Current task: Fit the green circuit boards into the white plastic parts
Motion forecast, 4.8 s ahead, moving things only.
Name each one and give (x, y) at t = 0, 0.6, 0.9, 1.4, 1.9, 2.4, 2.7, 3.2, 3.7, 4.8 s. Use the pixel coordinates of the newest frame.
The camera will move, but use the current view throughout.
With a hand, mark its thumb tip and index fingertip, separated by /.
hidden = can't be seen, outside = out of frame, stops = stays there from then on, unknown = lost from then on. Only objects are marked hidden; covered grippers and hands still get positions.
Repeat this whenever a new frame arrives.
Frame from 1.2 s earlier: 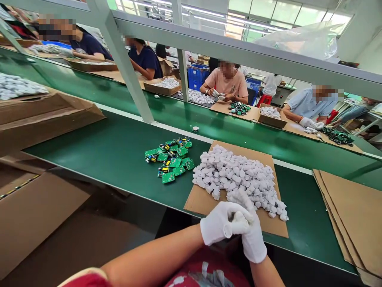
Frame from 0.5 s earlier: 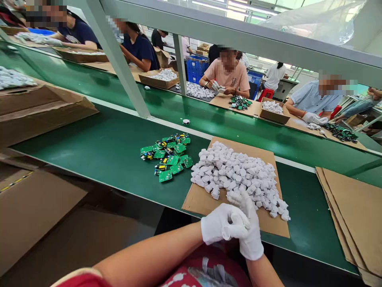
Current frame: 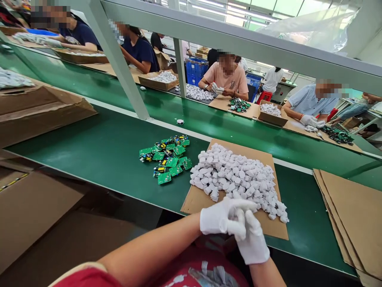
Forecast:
green circuit board: hidden hidden hidden hidden (232, 200) (238, 216) (242, 215) (248, 219) (252, 214) (242, 205)
small white plastic part: hidden hidden hidden hidden (285, 217) (282, 220) (288, 219) (282, 230) hidden (258, 213)
left hand: (248, 220)/(248, 203) (229, 202)/(230, 185) (185, 169)/(192, 161) (190, 153)/(188, 150) (231, 194)/(231, 199) (239, 206)/(242, 210) (241, 206)/(243, 210) (246, 213)/(248, 211) (251, 213)/(254, 208) (243, 206)/(244, 203)
right hand: (253, 208)/(242, 193) (231, 218)/(221, 208) (231, 215)/(227, 206) (241, 221)/(235, 212) (281, 217)/(285, 212) (279, 219)/(279, 220) (300, 215)/(291, 210) (304, 213)/(301, 208) (278, 216)/(267, 213) (258, 215)/(256, 210)

